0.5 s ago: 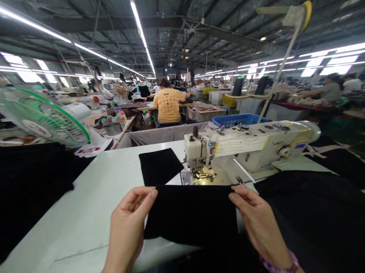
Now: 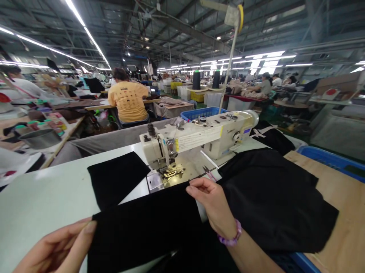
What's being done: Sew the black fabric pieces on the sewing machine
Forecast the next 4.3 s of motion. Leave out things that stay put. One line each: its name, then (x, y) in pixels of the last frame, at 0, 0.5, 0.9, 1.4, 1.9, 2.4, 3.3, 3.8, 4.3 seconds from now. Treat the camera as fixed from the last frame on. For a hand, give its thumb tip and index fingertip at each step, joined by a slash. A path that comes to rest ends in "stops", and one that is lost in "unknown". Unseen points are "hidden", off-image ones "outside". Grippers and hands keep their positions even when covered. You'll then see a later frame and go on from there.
black fabric piece: (145, 231) (130, 242) (143, 237) (146, 226) (143, 222) (137, 191) (121, 189) (109, 199) (118, 183)
black fabric piece: (274, 197) (274, 197) (274, 197) (274, 197) (274, 197) (268, 193) (262, 194) (243, 206) (250, 201)
right hand: (186, 190)/(189, 189) (180, 243)/(179, 240) (191, 235)/(181, 239) (188, 230)/(180, 235) (188, 233)/(180, 236) (224, 190)/(224, 195) (242, 173)/(243, 172) (247, 164)/(249, 162) (272, 150)/(269, 149)

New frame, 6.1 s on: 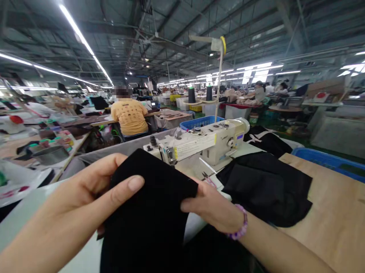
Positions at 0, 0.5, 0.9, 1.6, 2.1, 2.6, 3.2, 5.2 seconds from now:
black fabric piece: (148, 212) (117, 221) (147, 253) (153, 254) (134, 251) (130, 243) (127, 243) (131, 228)
right hand: (185, 208)/(173, 176) (234, 177)/(222, 166) (199, 228)/(196, 236) (167, 212)/(168, 209) (160, 208)/(158, 204) (179, 199)/(179, 195) (184, 194)/(185, 190) (174, 240)/(171, 223)

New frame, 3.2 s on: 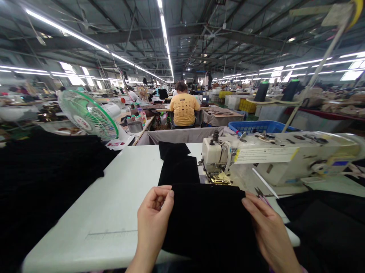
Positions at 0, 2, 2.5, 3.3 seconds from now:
black fabric piece: (205, 224) (197, 207) (208, 216) (209, 205)
left hand: (174, 191)/(171, 196) (190, 169)/(189, 168) (208, 179)/(204, 178) (209, 181)/(208, 176)
right hand: (242, 199)/(240, 195) (225, 239)/(224, 221) (242, 249)/(231, 244) (236, 241)/(227, 239)

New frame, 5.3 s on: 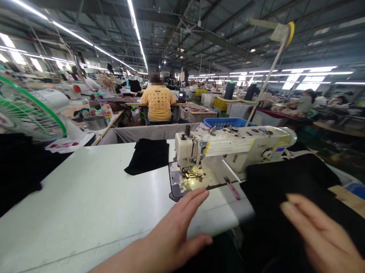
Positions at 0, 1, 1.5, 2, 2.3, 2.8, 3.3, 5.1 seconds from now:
black fabric piece: (291, 201) (202, 213) (188, 271) (170, 228) (174, 213) (181, 225) (176, 226) (164, 214)
left hand: (205, 241)/(209, 198) (171, 173)/(161, 171) unknown
right hand: (266, 215)/(260, 205) (222, 157)/(219, 148) unknown

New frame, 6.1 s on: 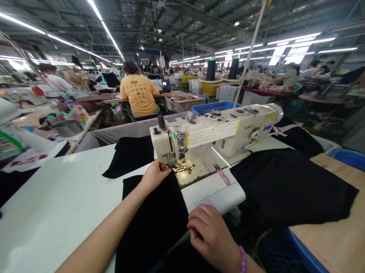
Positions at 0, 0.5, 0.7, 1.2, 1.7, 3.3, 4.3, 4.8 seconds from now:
black fabric piece: (153, 220) (149, 206) (147, 195) (142, 167) (135, 170) hidden hidden hidden
black fabric piece: (292, 186) (292, 186) (292, 186) (292, 186) (292, 186) (286, 180) (139, 228) (85, 272)
left hand: (168, 169)/(165, 167) (174, 241)/(189, 225) (172, 219)/(184, 210) (167, 181)/(174, 179) (160, 178)/(161, 170) (171, 204)/(176, 177) unknown
right hand: (195, 227)/(187, 232) (193, 225)/(184, 225) (189, 211)/(181, 211) (180, 187)/(175, 186) (185, 201)/(177, 199) (287, 176)/(276, 173) (184, 153)/(185, 163) outside

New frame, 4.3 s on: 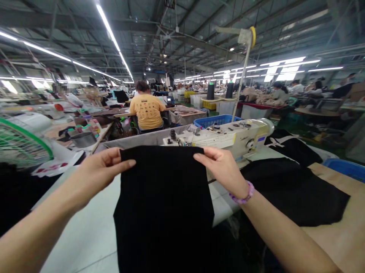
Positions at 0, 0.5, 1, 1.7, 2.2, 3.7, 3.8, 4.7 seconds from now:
black fabric piece: (164, 209) (131, 229) (153, 226) (150, 217) (152, 225) (151, 219) (137, 218) (164, 218)
right hand: (194, 156)/(195, 163) (204, 238)/(190, 240) (179, 196)/(179, 202) (179, 191)/(179, 192) (188, 188)/(188, 185) (188, 198)/(192, 188) (185, 216)/(185, 200) (201, 226)/(193, 228)

